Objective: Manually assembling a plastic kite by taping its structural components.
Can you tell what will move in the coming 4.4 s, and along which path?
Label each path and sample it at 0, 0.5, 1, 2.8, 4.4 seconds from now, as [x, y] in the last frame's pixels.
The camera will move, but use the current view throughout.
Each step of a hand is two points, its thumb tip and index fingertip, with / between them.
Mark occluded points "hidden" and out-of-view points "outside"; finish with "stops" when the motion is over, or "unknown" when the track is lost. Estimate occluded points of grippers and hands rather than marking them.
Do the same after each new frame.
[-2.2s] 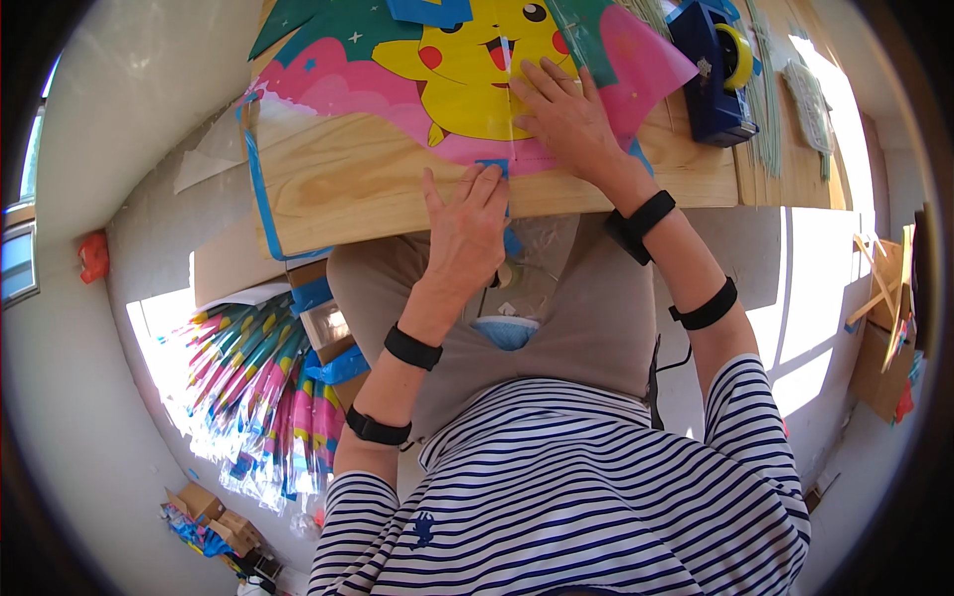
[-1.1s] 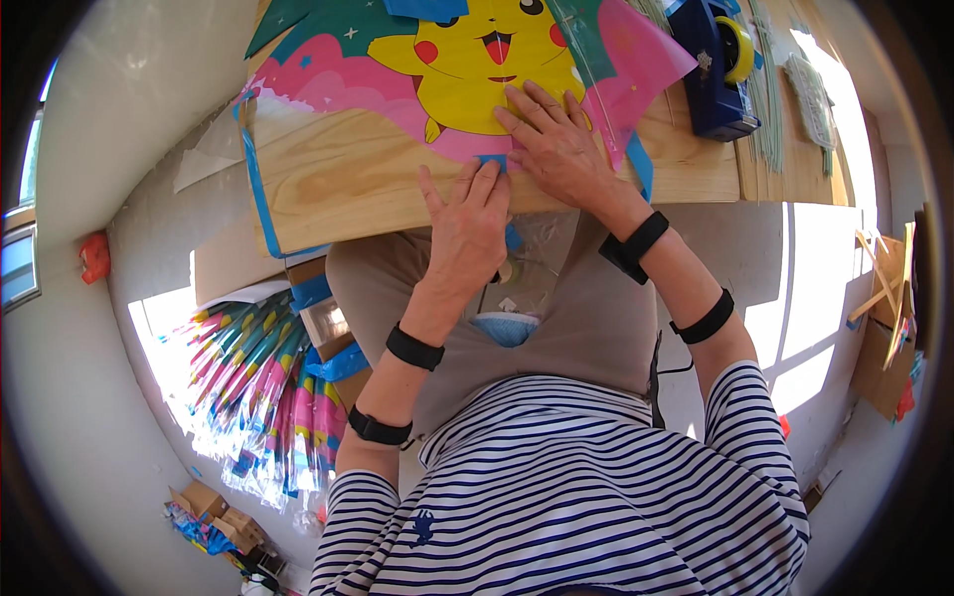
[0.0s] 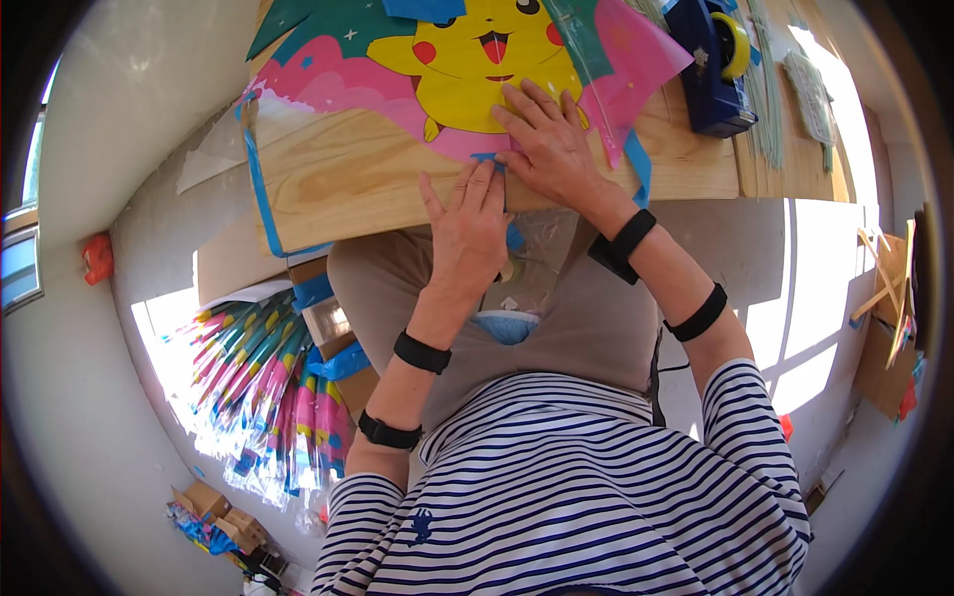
blue plastic ribbon: [514, 234] [514, 235] [515, 237] [515, 236] [499, 217]

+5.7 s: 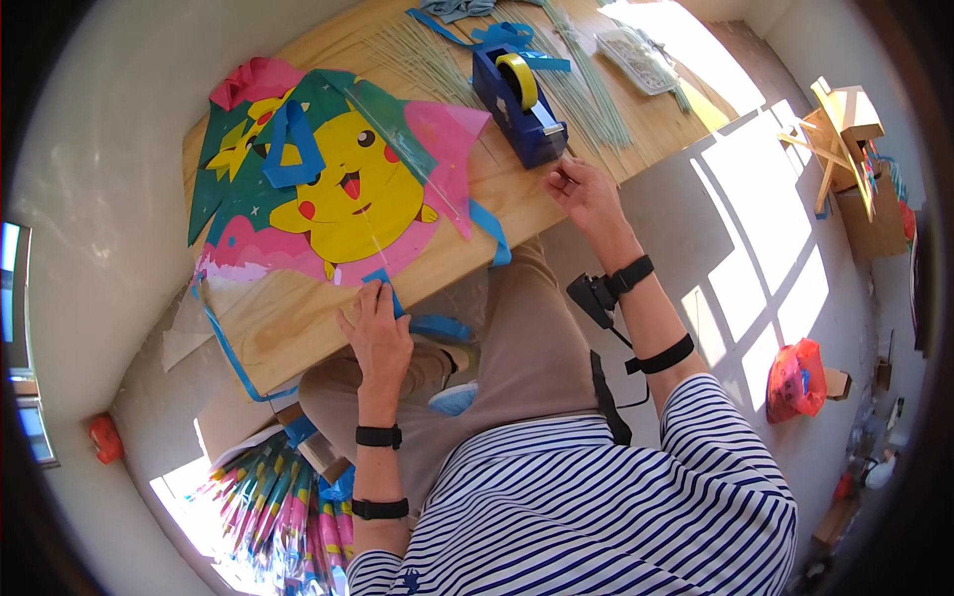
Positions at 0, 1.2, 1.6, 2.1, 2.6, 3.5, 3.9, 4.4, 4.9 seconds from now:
blue plastic ribbon: [411, 319] [413, 321] [418, 325] [387, 287] stops
piece of clear tape: hidden [571, 169] [439, 218] [373, 266] [375, 268] [379, 269] stops
right hand: [566, 157]/[563, 159] [570, 168]/[577, 172] [441, 213]/[449, 210] [375, 258]/[374, 252] [374, 255]/[374, 253] [371, 257]/[373, 254] [371, 255]/[370, 252] [370, 254]/[367, 248] [368, 250]/[365, 238]

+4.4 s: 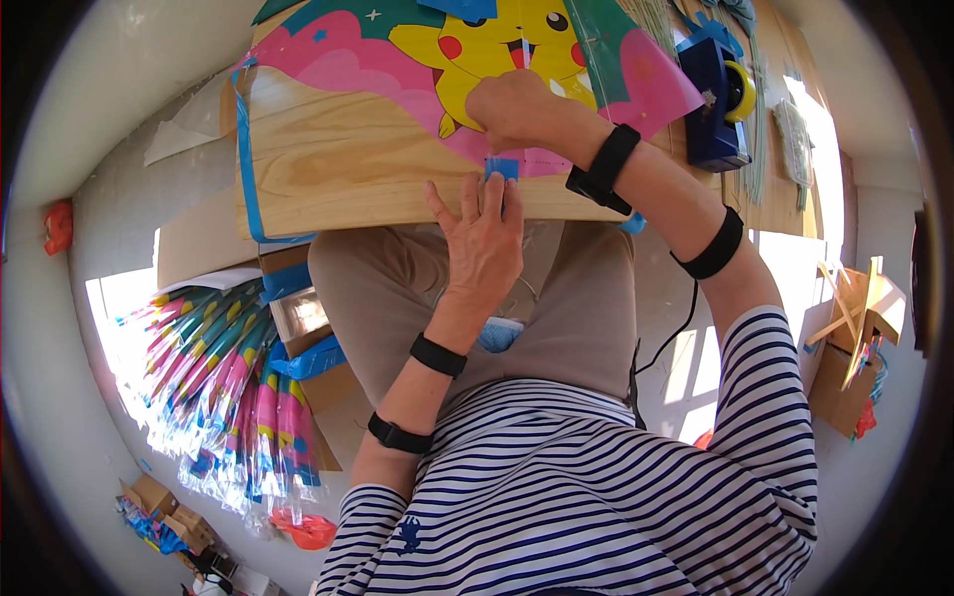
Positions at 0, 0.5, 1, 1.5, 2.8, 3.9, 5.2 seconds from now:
blue plastic ribbon: [501, 171] [502, 171] [502, 171] [503, 172] [503, 169] [502, 168] [519, 225]
left hand: [512, 228]/[509, 186] [509, 227]/[509, 186] [509, 227]/[509, 185] [514, 227]/[513, 184] [515, 229]/[510, 175] [514, 232]/[509, 180] [500, 226]/[492, 177]
right hand: [500, 135]/[498, 125] [498, 129]/[502, 114] [511, 129]/[519, 119] [523, 135]/[520, 128] [519, 150]/[521, 142] [490, 144]/[507, 130] [746, 141]/[742, 151]

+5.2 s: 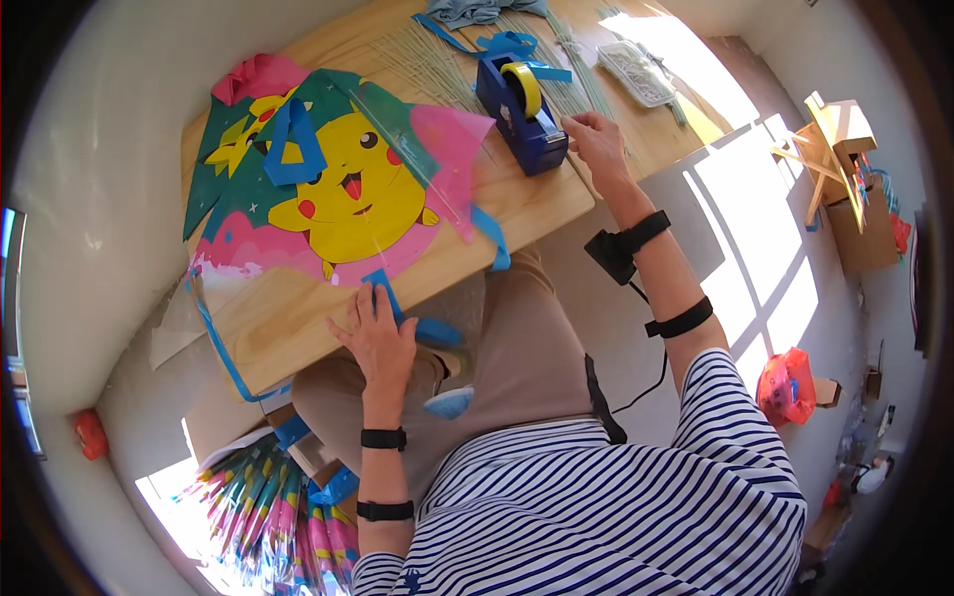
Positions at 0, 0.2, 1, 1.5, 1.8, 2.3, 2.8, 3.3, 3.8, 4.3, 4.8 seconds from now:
piece of clear tape: hidden hidden hidden hidden hidden [562, 188] [394, 240] [371, 267] [375, 268] stops
right hand: [562, 118]/[570, 127] [547, 121]/[555, 130] [568, 163]/[556, 163] [564, 163]/[559, 161] [560, 163]/[558, 161] [566, 169]/[564, 173] [401, 233]/[395, 232] [379, 253]/[381, 255] [378, 259]/[381, 257] [376, 260]/[378, 257] [388, 255]/[383, 246]

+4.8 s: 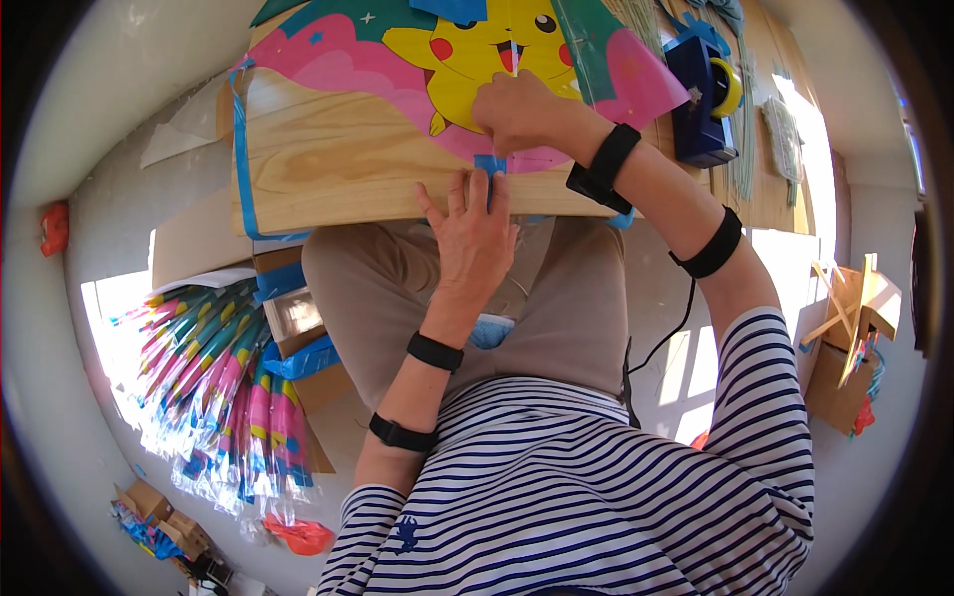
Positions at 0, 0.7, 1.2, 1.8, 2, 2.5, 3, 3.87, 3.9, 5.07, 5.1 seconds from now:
blue plastic ribbon: [449, 7] [449, 7] [449, 7] [449, 7] outside outside [418, 107] [570, 291] [564, 293] [568, 264] [569, 264]
left hand: [509, 228]/[500, 179] [507, 227]/[501, 176] [507, 231]/[500, 177] [507, 237]/[501, 185] [511, 240]/[505, 188] [490, 226]/[481, 183] [444, 158]/[461, 156] [571, 322]/[571, 314] [567, 320]/[568, 308] [563, 299]/[565, 263] [563, 298]/[564, 267]
right hand: [508, 144]/[505, 132] [497, 145]/[508, 131] [489, 155]/[503, 140] [455, 53]/[465, 7] [444, 37]/[453, 9] [427, 52]/[422, 28] [469, 212]/[460, 210] [577, 288]/[565, 283] [573, 285]/[564, 280] [588, 251]/[586, 253] [590, 249]/[587, 248]

